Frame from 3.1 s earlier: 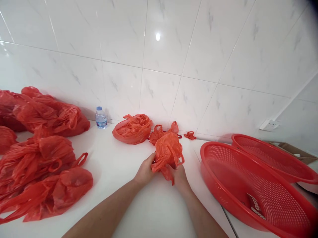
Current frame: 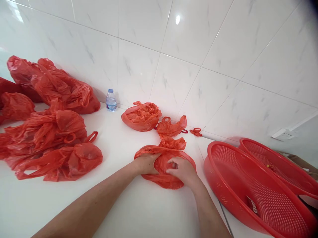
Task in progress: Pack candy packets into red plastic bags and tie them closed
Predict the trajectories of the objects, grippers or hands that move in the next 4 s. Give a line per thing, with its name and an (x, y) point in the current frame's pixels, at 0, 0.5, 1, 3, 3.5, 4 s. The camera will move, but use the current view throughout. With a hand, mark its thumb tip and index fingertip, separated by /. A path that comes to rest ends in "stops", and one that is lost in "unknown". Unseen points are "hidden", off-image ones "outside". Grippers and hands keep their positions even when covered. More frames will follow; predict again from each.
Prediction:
red plastic colander basket: (258, 193) (258, 193) (264, 198) (257, 209) stops
left hand: (160, 172)/(161, 155) (158, 170)/(162, 149) (166, 162)/(169, 162) (148, 155)/(149, 153) stops
right hand: (171, 171)/(169, 167) (213, 171)/(215, 161) (232, 218)/(231, 203) unknown

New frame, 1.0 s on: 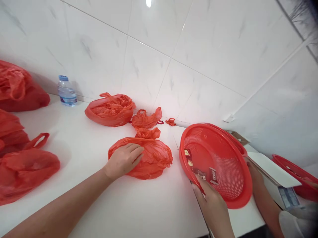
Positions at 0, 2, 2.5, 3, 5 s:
red plastic colander basket: (215, 165) (202, 174) stops
handful of red candy packets: (209, 175) hidden hidden hidden (144, 160)
left hand: (141, 154)/(144, 153) (122, 151)/(123, 148) (122, 151)/(124, 148) (122, 148)/(124, 149) (123, 149)/(124, 151)

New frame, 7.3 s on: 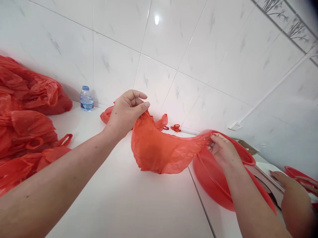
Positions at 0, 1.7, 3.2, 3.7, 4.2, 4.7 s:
red plastic bag: (160, 149) (152, 159) (154, 165) (157, 167) (160, 162) (162, 170)
right hand: (210, 136)/(212, 137) (161, 140)/(150, 141) (156, 154)/(155, 146) (160, 151)/(156, 147) (171, 147)/(170, 145) (167, 147)/(165, 150)

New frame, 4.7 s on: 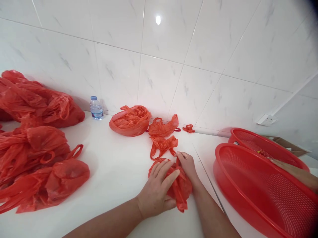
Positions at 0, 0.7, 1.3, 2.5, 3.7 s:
red plastic bag: (175, 182) (145, 162) (96, 146) (91, 150) (91, 150)
red plastic bag: (163, 145) (163, 145) (163, 145) (160, 156) (156, 151)
left hand: (182, 205)/(181, 176) (142, 159)/(146, 148) (104, 143)/(101, 132) (145, 160)/(147, 148) (135, 152)/(135, 150)
right hand: (179, 153)/(177, 157) (170, 159)/(169, 152) (171, 159)/(170, 154) (175, 159)/(175, 159) (194, 151)/(192, 150)

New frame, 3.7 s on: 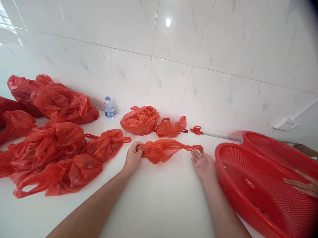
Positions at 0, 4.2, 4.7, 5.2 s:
red plastic bag: (164, 149) (167, 162) (172, 166) (169, 174)
left hand: (144, 149)/(144, 148) (157, 166)/(155, 165) (161, 167)/(154, 175) (164, 178)/(167, 167)

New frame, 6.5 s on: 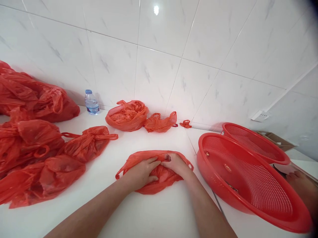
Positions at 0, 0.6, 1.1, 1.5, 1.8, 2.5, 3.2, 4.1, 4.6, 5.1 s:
red plastic bag: (157, 172) (157, 168) (157, 166) (156, 168) (155, 166) (153, 167) (152, 167) (156, 169) (155, 171) (157, 167)
right hand: (163, 163)/(167, 163) (169, 156)/(169, 162) (166, 158)/(167, 161) (151, 172)/(151, 168) (157, 169)/(156, 168) (155, 172)/(152, 161) (160, 168)/(157, 170) (171, 148)/(173, 152) (161, 162)/(158, 164) (160, 159)/(159, 152)

